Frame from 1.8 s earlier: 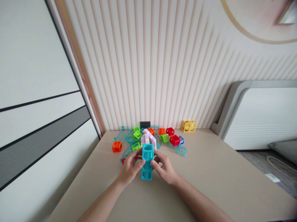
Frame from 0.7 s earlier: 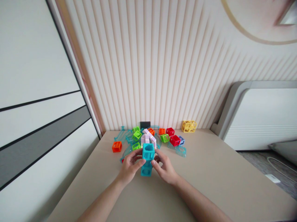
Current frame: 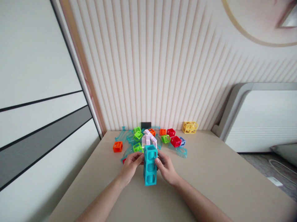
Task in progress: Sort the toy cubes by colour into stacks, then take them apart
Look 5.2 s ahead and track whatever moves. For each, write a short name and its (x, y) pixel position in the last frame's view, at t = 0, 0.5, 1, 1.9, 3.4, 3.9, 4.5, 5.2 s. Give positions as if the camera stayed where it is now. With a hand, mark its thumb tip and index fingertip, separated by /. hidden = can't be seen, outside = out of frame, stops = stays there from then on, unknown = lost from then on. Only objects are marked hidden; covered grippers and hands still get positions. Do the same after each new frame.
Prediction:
teal cube stack: (150, 165) (150, 166) (149, 164) (151, 160) (209, 123) (206, 126) (203, 125) (203, 125)
left hand: (145, 154)/(148, 155) (144, 156)/(145, 158) (144, 155)/(146, 155) (147, 159)/(149, 150) (152, 170)/(157, 173) (153, 170)/(158, 174) (158, 175)/(161, 179) (160, 185)/(163, 187)
right hand: (155, 158)/(150, 154) (154, 159)/(149, 158) (154, 159)/(148, 157) (155, 157)/(151, 150) (204, 127)/(206, 127) (202, 130)/(206, 129) (202, 131)/(207, 129) (173, 143)/(176, 135)

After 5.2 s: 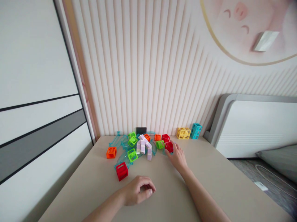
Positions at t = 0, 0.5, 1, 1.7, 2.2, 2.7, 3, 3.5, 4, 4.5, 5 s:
red cube: (169, 147) (170, 146) (171, 147) (171, 147) (171, 146) (173, 146) (172, 147) (171, 147) (167, 150) (163, 152) (162, 153)
left hand: (153, 192)/(156, 194) (151, 191)/(156, 191) (127, 162)/(131, 158) (130, 165)/(132, 167) (130, 170)/(134, 163) (129, 163)/(133, 163) (130, 162)/(133, 162) (129, 162)/(133, 162) (129, 160)/(133, 161) (128, 156)/(130, 159) (124, 153)/(125, 155)
right hand: (167, 149)/(170, 141) (170, 147)/(170, 142) (171, 145)/(171, 142) (170, 146)/(170, 144) (171, 146)/(171, 147) (173, 145)/(173, 146) (170, 146)/(172, 147) (169, 146)/(172, 148) (164, 151)/(163, 149) (161, 154)/(158, 150) (159, 155)/(159, 148)

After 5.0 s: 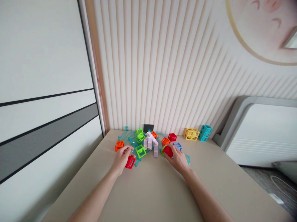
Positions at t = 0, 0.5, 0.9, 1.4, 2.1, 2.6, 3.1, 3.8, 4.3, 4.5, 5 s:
red cube: (130, 162) (132, 160) (133, 162) (137, 168) (143, 170) (144, 168) (147, 163) (145, 160) (144, 155) stops
red cube: (168, 151) (174, 148) (175, 147) (176, 148) (150, 160) (148, 161) (156, 155) stops
left hand: (133, 147)/(133, 149) (132, 146)/(133, 150) (136, 150)/(136, 154) (139, 150)/(137, 159) (141, 157)/(145, 150) (142, 156)/(143, 150) (149, 163)/(147, 149) (147, 158)/(144, 148) (147, 159)/(143, 147) (147, 159)/(143, 147) (148, 160)/(146, 149)
right hand: (165, 153)/(166, 146) (173, 146)/(173, 144) (175, 145)/(175, 142) (173, 146)/(176, 142) (150, 159)/(154, 158) (143, 169)/(146, 156) (153, 159)/(157, 150) (154, 160)/(156, 150) (152, 160)/(154, 155) stops

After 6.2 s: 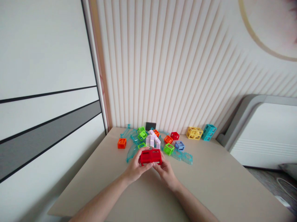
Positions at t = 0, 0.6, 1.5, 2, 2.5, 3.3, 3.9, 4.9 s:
red cube: (146, 157) (145, 158) (147, 163) (145, 161) (147, 165) (146, 163) (144, 160) (144, 160)
red cube: (175, 136) (175, 136) (175, 136) (175, 136) (174, 136) (169, 144) (163, 148) (161, 150)
left hand: (151, 163)/(149, 149) (150, 164)/(147, 152) (151, 169)/(152, 155) (150, 163)/(150, 153) (150, 167)/(153, 156) (151, 165)/(151, 154) (150, 161)/(149, 151) (149, 161)/(149, 150)
right hand: (152, 163)/(149, 156) (152, 165)/(148, 162) (153, 168)/(149, 163) (165, 151)/(156, 152) (173, 135)/(172, 136) (171, 145)/(168, 144) (166, 150)/(162, 150) (164, 152)/(160, 152)

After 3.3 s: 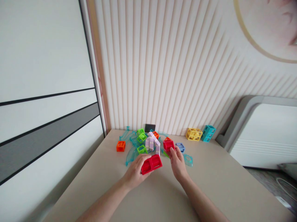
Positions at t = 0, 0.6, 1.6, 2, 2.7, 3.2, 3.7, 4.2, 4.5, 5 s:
red cube: (146, 166) (144, 163) (144, 163) (143, 163) (142, 153) (142, 154) (142, 154) (143, 159) stops
red cube: (156, 162) (153, 158) (153, 157) (153, 158) (152, 155) (152, 154) (152, 155) (153, 159) stops
red cube: (168, 146) (163, 150) (161, 152) (161, 153) (162, 157) (163, 154) (162, 157) (164, 160) stops
left hand: (151, 168)/(151, 157) (150, 164)/(149, 153) (149, 164)/(148, 153) (149, 164)/(148, 154) (145, 157)/(138, 147) (148, 162)/(146, 146) (146, 157)/(145, 145) (151, 166)/(150, 150) (151, 166)/(151, 156) (151, 166)/(152, 159)
right hand: (171, 147)/(168, 146) (166, 153)/(162, 152) (164, 154)/(160, 155) (164, 155)/(159, 151) (158, 161)/(154, 157) (159, 160)/(156, 155) (161, 164)/(155, 154) (158, 165)/(153, 159) (159, 166)/(153, 161) (158, 168)/(153, 160)

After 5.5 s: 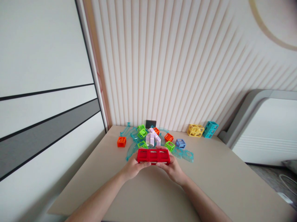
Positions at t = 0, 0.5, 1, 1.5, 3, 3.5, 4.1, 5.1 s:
red cube: (143, 155) (148, 153) (146, 148) (152, 160) (161, 152) (205, 137) (216, 142) (215, 141)
red cube: (154, 156) (158, 153) (156, 148) (159, 152) (164, 145) (210, 133) (219, 137) (218, 137)
red cube: (164, 156) (168, 152) (166, 148) (166, 143) (168, 137) (215, 129) (222, 133) (222, 132)
left hand: (151, 163)/(153, 155) (150, 157)/(153, 153) (148, 154)/(151, 148) (152, 164)/(150, 147) (152, 166)/(154, 150) (155, 169)/(158, 172) (155, 170)/(158, 173) (140, 152)/(144, 145)
right hand: (157, 163)/(153, 159) (163, 153)/(160, 146) (163, 152)/(161, 148) (168, 150)/(170, 138) (159, 153)/(161, 148) (203, 138)/(209, 137) (212, 141)/(218, 143) (172, 143)/(169, 142)

